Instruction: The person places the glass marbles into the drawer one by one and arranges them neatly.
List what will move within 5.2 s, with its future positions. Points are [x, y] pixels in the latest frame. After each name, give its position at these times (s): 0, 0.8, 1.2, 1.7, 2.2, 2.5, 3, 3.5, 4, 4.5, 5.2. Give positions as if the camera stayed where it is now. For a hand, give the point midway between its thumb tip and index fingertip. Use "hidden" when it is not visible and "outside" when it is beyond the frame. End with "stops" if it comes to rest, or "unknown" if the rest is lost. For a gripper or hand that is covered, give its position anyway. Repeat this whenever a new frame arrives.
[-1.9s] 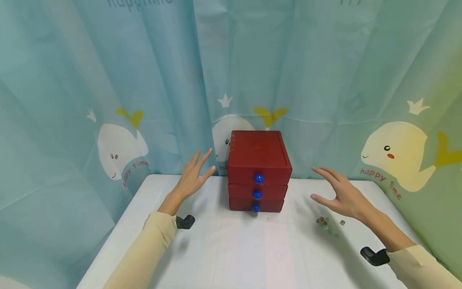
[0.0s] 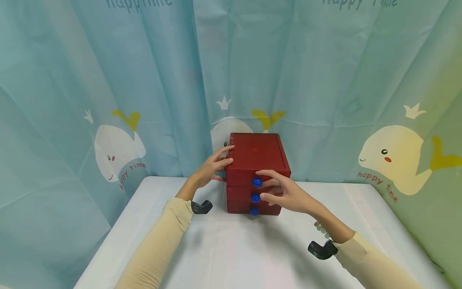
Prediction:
red drawer with blue knob: [258, 178] [258, 178] [258, 178] [258, 179] [259, 186] [259, 190] [259, 193] [260, 198] [259, 201] stops
right hand: [259, 187] [257, 185] [257, 185] [257, 188] [258, 197] [259, 205] [259, 214] [260, 226] [260, 234] [260, 235] [279, 233]

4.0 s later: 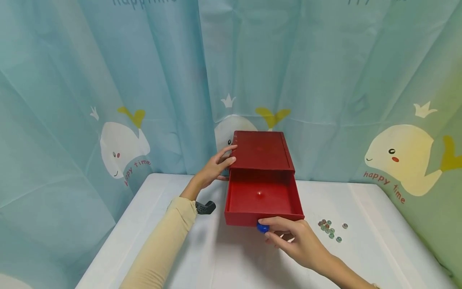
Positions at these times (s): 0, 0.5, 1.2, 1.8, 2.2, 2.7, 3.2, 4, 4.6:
right hand: [263, 232] [263, 234] [282, 232] [302, 220] [316, 205] [326, 201] [337, 205] [345, 221] [345, 228]

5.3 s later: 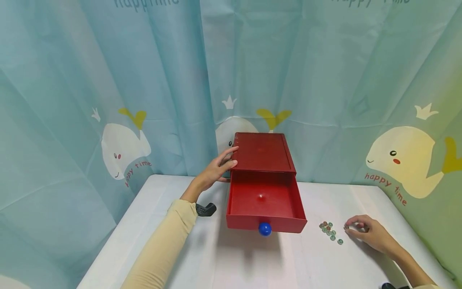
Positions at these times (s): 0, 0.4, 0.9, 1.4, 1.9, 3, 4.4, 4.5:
glass marble: [346, 227] [347, 227] [347, 226] [349, 213] [347, 195] [335, 167] [276, 157] [273, 157]
right hand: [347, 231] [347, 231] [349, 229] [350, 216] [349, 198] [337, 171] [278, 159] [275, 161]

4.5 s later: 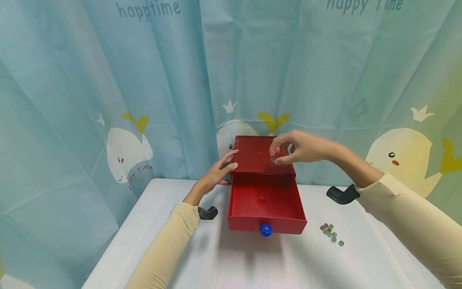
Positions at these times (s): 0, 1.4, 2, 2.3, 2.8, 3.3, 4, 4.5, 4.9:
glass marble: [273, 159] [245, 177] hidden hidden hidden hidden hidden hidden hidden
right hand: [274, 162] [245, 180] [245, 180] [245, 179] [250, 176] [263, 174] [290, 174] [303, 182] [318, 195]

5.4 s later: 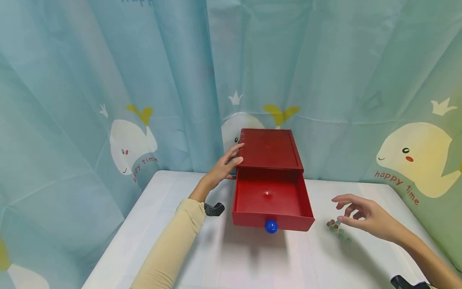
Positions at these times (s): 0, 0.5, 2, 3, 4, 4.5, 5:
green glass marble: [349, 240] [349, 240] [349, 240] [348, 239] [352, 222] [349, 202] [349, 180]
right hand: [337, 212] [345, 225] [351, 242] [350, 241] [354, 224] [352, 204] [350, 182]

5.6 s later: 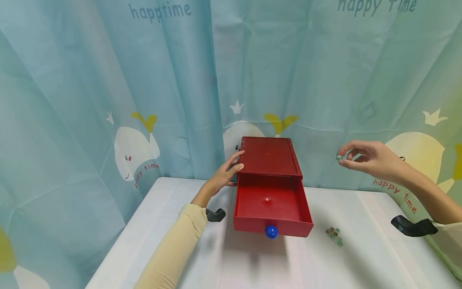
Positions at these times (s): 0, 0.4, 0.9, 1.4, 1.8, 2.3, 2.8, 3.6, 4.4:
green glass marble: [339, 158] [328, 156] [304, 152] [279, 155] [260, 163] [252, 171] [252, 172] [249, 194] hidden
right hand: [341, 162] [331, 160] [307, 157] [281, 159] [261, 166] [253, 174] [253, 175] [254, 174] [257, 169]

